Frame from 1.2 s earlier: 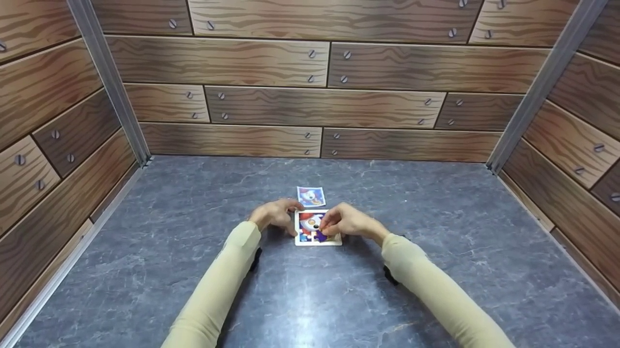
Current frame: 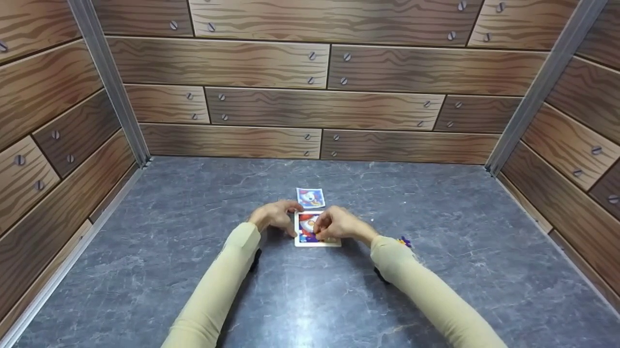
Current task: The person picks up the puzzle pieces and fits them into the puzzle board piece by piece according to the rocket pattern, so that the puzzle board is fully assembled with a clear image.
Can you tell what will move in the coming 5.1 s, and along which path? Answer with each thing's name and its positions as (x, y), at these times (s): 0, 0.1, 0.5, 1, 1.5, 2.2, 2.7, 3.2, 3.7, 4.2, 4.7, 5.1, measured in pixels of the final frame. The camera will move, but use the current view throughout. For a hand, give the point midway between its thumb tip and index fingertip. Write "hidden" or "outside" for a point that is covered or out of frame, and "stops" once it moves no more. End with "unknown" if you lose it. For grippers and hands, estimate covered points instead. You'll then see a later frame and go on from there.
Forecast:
yellow and purple puzzle piece: (403, 242) (403, 242) (403, 242) (403, 242) (403, 242) (403, 242) (403, 242) (404, 243) (401, 240) (385, 240) (375, 240) (366, 237)
right hand: (326, 239) (326, 239) (326, 239) (334, 235) (357, 231) (394, 233) (405, 241) (408, 247) (406, 245) (388, 241) (378, 240) (369, 237)

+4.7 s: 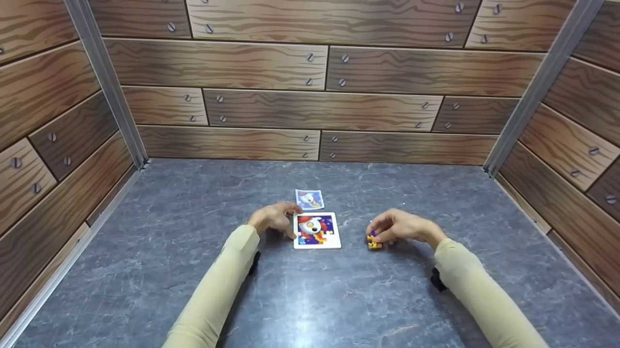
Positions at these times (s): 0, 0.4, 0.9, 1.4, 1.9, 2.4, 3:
yellow and purple puzzle piece: (374, 242) (365, 238) (352, 238) (337, 237) (329, 237) stops
right hand: (377, 241) (368, 238) (355, 238) (343, 237) (336, 236) stops

